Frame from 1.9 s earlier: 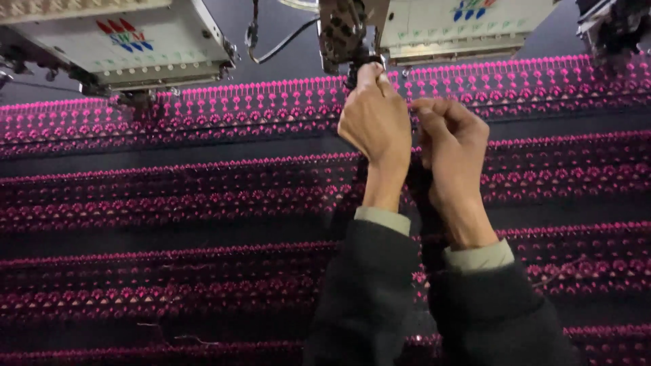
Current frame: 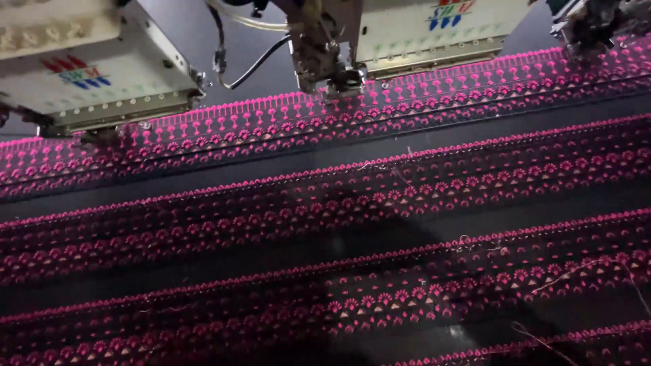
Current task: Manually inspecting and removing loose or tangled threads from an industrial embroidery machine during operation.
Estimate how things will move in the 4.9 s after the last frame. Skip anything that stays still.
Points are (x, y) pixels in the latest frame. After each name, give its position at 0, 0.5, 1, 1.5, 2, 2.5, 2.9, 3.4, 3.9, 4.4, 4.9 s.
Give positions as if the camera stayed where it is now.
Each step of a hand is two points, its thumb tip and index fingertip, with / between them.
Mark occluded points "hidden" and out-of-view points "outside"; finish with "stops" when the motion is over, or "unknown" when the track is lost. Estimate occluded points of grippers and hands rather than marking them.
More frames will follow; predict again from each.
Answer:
left hand: outside (427, 44)/(456, 65) (336, 112)/(347, 114) (344, 114)/(366, 89) (367, 109)/(376, 84) (351, 120)/(367, 101) (318, 132)/(336, 121) (321, 126)/(342, 119) (319, 126)/(340, 118) (373, 91)/(372, 79) (378, 96)/(371, 95)

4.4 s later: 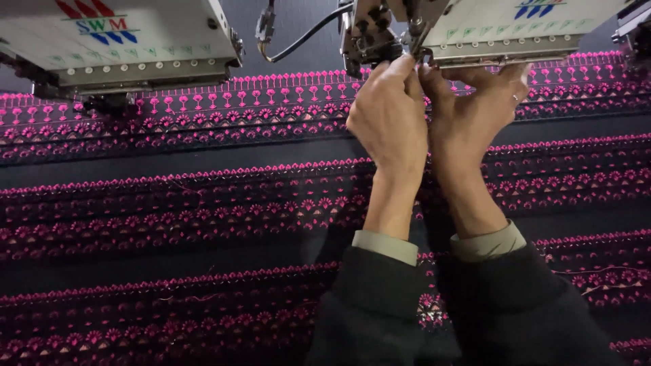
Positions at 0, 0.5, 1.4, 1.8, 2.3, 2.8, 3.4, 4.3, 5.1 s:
left hand: (411, 71)/(410, 57) (413, 77)/(405, 75) outside (411, 160)/(430, 148) (469, 61)/(471, 50) (418, 125)/(426, 112) (476, 163)/(484, 169) (455, 172)/(464, 191) (432, 163)/(450, 172)
right hand: (426, 63)/(439, 74) (435, 67)/(483, 72) (420, 123)/(413, 131) (484, 103)/(450, 100) (484, 110)/(460, 126) (462, 169)/(440, 160) (461, 111)/(475, 96) (465, 98)/(488, 88) (443, 84)/(469, 70)

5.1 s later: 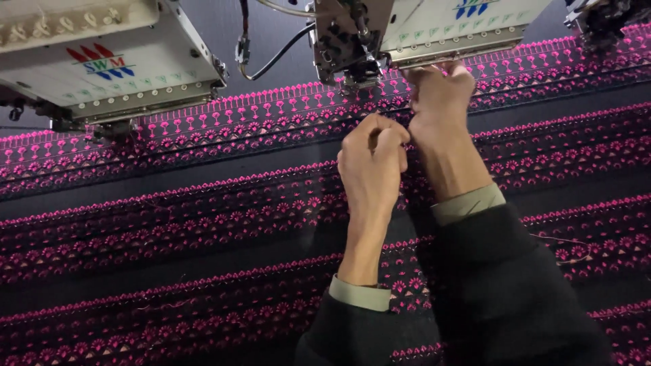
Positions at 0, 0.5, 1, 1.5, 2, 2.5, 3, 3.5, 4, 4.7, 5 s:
bunch of loose pink threads: hidden hidden hidden hidden hidden hidden hidden (395, 111) (389, 128) (368, 167) (462, 154)
left hand: (392, 140)/(409, 146) (384, 134)/(403, 135) (413, 94)/(419, 85) (439, 229)/(451, 236) (437, 54)/(449, 46) (418, 63)/(445, 49) (390, 133)/(395, 120) (363, 142)/(374, 131) (343, 146)/(353, 132) (341, 138)/(342, 132) (343, 145)/(352, 136)
right hand: (407, 75)/(432, 61) (409, 94)/(427, 72) (424, 120)/(424, 95) (429, 155)/(416, 132) (447, 139)/(429, 140) (448, 139)/(440, 145) (421, 143)/(402, 135) (391, 95)/(395, 97) (387, 120)/(400, 135) (397, 147)/(391, 175) (464, 150)/(482, 189)

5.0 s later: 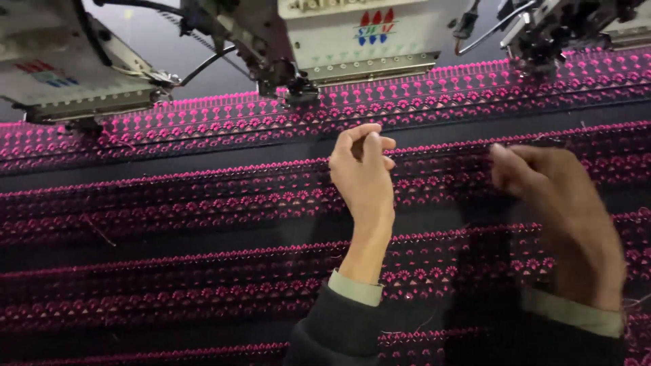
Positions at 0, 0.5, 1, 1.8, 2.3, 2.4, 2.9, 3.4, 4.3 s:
bunch of loose pink threads: (492, 153) (400, 150) (387, 154) (352, 172) (364, 154) (367, 154) (353, 161) (342, 166) hidden
left hand: (371, 136)/(381, 127) (340, 83)/(348, 82) (342, 106)/(340, 108) (327, 183)/(341, 179) (341, 65)/(348, 50) (339, 61)/(348, 51) (322, 148)/(333, 133) (317, 134)/(322, 124) (301, 107)/(306, 109)
right hand: (495, 149)/(510, 189) (408, 160)/(401, 159) (399, 144)/(386, 141) (376, 167)/(353, 169) (367, 156)/(361, 175) (360, 152)/(368, 177) (353, 160)/(342, 116) (354, 158)/(351, 142) (360, 166)/(354, 158)

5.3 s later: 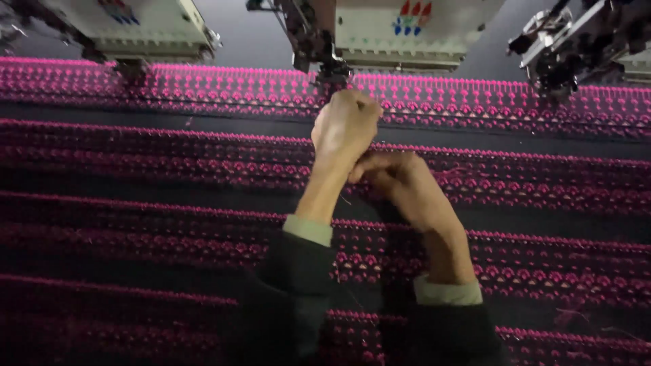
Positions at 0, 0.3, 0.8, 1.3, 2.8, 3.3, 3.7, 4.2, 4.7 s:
bunch of loose pink threads: (354, 183) (371, 161) hidden hidden hidden (312, 149) (292, 146) hidden hidden
left hand: (376, 110)/(383, 117) (387, 61)/(406, 47) (381, 108)/(383, 100) (298, 96)/(303, 102) (293, 81)/(303, 83) (303, 186)/(313, 187) (303, 62)/(310, 81) (299, 57)/(315, 48) (127, 101)/(129, 87)
right hand: (368, 181)/(346, 179) (382, 154)/(357, 163) (399, 153)/(382, 155) (338, 137)/(324, 127) (356, 149)/(338, 138) (318, 153)/(305, 136) (312, 141)/(290, 148) (310, 144)/(304, 159) (170, 126)/(144, 117)

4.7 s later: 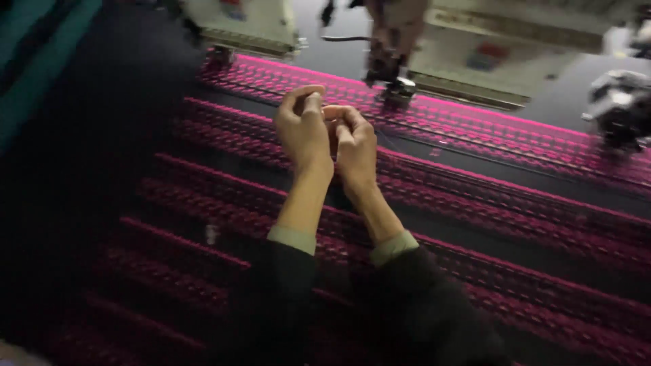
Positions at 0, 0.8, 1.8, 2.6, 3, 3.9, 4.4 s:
bunch of loose pink threads: hidden (197, 61) outside outside hidden hidden hidden
left hand: (320, 98)/(324, 87) (206, 44)/(220, 15) outside outside outside outside outside/(48, 215)
right hand: (340, 123)/(323, 112) (207, 69)/(189, 53) outside outside outside outside (55, 232)/(38, 239)

